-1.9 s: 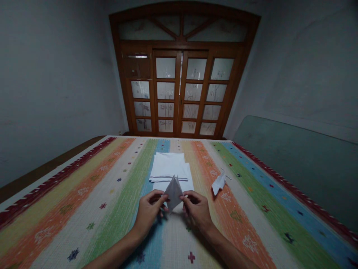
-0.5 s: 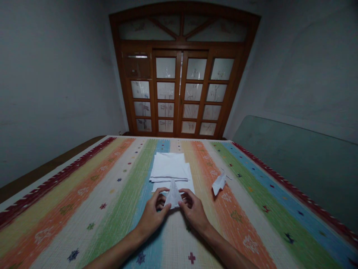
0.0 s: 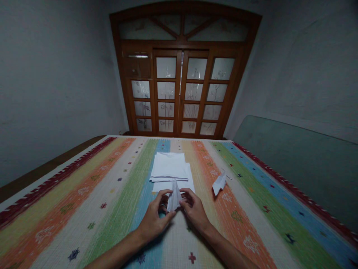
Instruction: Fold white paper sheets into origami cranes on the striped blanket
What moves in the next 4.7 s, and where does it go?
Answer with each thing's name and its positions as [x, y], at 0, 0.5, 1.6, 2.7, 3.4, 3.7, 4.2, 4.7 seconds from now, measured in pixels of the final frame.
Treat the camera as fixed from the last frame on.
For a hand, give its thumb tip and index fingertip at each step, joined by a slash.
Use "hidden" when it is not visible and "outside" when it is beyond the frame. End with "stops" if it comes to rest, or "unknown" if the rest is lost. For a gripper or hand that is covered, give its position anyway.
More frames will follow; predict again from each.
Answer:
partly folded white origami paper: [175, 198] [174, 195] [173, 205] [172, 201] [173, 203] [172, 203] [171, 206] [172, 207]
left hand: [175, 212]/[173, 193] [174, 210]/[171, 190] [169, 200]/[171, 197] [168, 197]/[164, 194] [168, 199]/[161, 199] [170, 199]/[161, 204] [170, 201]/[168, 205] [171, 205]/[167, 202]
right hand: [179, 201]/[178, 193] [178, 202]/[179, 197] [180, 199]/[178, 196] [177, 201]/[180, 191] [177, 199]/[180, 191] [176, 200]/[180, 197] [175, 201]/[179, 201] [179, 202]/[176, 203]

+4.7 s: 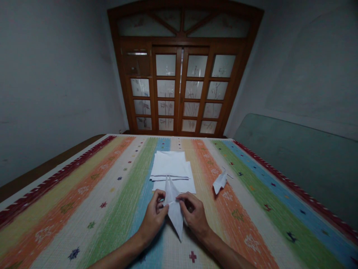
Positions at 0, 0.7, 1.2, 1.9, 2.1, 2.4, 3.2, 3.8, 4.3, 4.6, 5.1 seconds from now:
partly folded white origami paper: [173, 206] [172, 204] [173, 211] [173, 211] [173, 212] [174, 213] [175, 213] stops
left hand: [172, 204]/[167, 202] [169, 196]/[167, 194] [167, 205]/[171, 195] [167, 204]/[170, 199] [168, 205]/[174, 201] [169, 205]/[172, 204] [169, 212]/[171, 214] [176, 226]/[177, 218] [173, 220]/[175, 223] [173, 216]/[178, 215] [172, 215]/[178, 215]
right hand: [180, 201]/[176, 202] [177, 202]/[184, 181] [182, 201]/[178, 198] [182, 205]/[177, 204] [183, 206]/[177, 205] [182, 207]/[177, 207] [187, 212]/[184, 214] [184, 219]/[184, 216] [184, 219]/[183, 219] [185, 216]/[181, 217] [191, 215]/[189, 214]

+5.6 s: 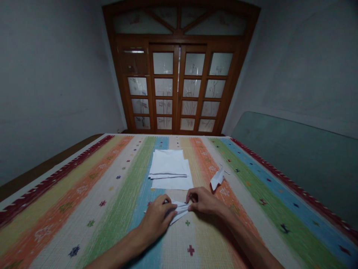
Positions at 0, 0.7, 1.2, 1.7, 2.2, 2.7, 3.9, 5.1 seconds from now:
partly folded white origami paper: [177, 210] [177, 211] [175, 211] [175, 211] [174, 212] [174, 211] [173, 208] [170, 203]
left hand: [175, 211]/[178, 208] [173, 210]/[177, 212] [173, 214]/[176, 216] [173, 211]/[175, 213] [168, 203]/[173, 204] [168, 205]/[171, 206] [169, 205]/[170, 203] [159, 207]/[169, 192]
right hand: [189, 211]/[186, 204] [189, 209]/[184, 211] [183, 214]/[179, 215] [181, 213]/[179, 213] [183, 204]/[180, 205] [183, 204]/[180, 205] [179, 205]/[178, 204] [180, 201]/[179, 206]

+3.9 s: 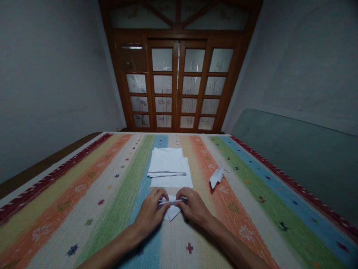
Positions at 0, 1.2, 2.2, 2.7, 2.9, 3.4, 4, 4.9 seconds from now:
left hand: [169, 203]/[169, 201] [158, 205]/[168, 190] [170, 216]/[169, 212] [170, 206]/[171, 211] [169, 204]/[171, 205] [167, 205]/[170, 208] [170, 203]/[170, 193] [167, 198]/[170, 194]
right hand: [178, 203]/[177, 202] [179, 200]/[178, 204] [180, 209]/[176, 209] [177, 207]/[175, 209] [179, 203]/[175, 204] [184, 203]/[183, 203] [180, 199]/[180, 198] [176, 199]/[175, 197]

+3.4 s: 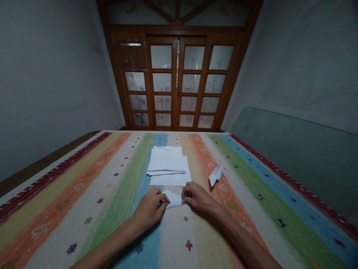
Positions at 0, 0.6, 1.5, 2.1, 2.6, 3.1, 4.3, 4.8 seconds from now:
left hand: [166, 203]/[169, 206] [169, 201]/[169, 191] [166, 196]/[170, 192] [163, 198]/[167, 200] [162, 199]/[167, 203] [167, 199]/[168, 202] [166, 198]/[170, 199] [166, 203]/[169, 198]
right hand: [183, 200]/[182, 201] [180, 197]/[179, 196] [176, 197]/[174, 195] [179, 200]/[172, 202] [180, 203]/[173, 204] [176, 204]/[170, 203] [177, 199]/[174, 200] [175, 203]/[175, 201]

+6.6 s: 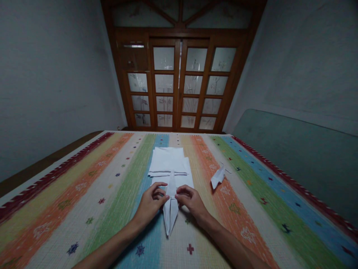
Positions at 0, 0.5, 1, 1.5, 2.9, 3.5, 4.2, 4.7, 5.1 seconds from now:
left hand: [170, 196]/[167, 187] [171, 198]/[167, 191] [170, 195]/[165, 191] [170, 194]/[163, 193] [172, 198]/[170, 200] [172, 197]/[165, 190] [172, 197]/[166, 194] [172, 198]/[169, 189] [171, 198]/[171, 192]
right hand: [174, 196]/[177, 194] [172, 199]/[176, 200] [170, 199]/[175, 201] [170, 199]/[172, 204] [173, 198]/[175, 202] [173, 196]/[176, 201] [173, 195]/[176, 201] [174, 196]/[176, 185] [175, 197]/[173, 190]

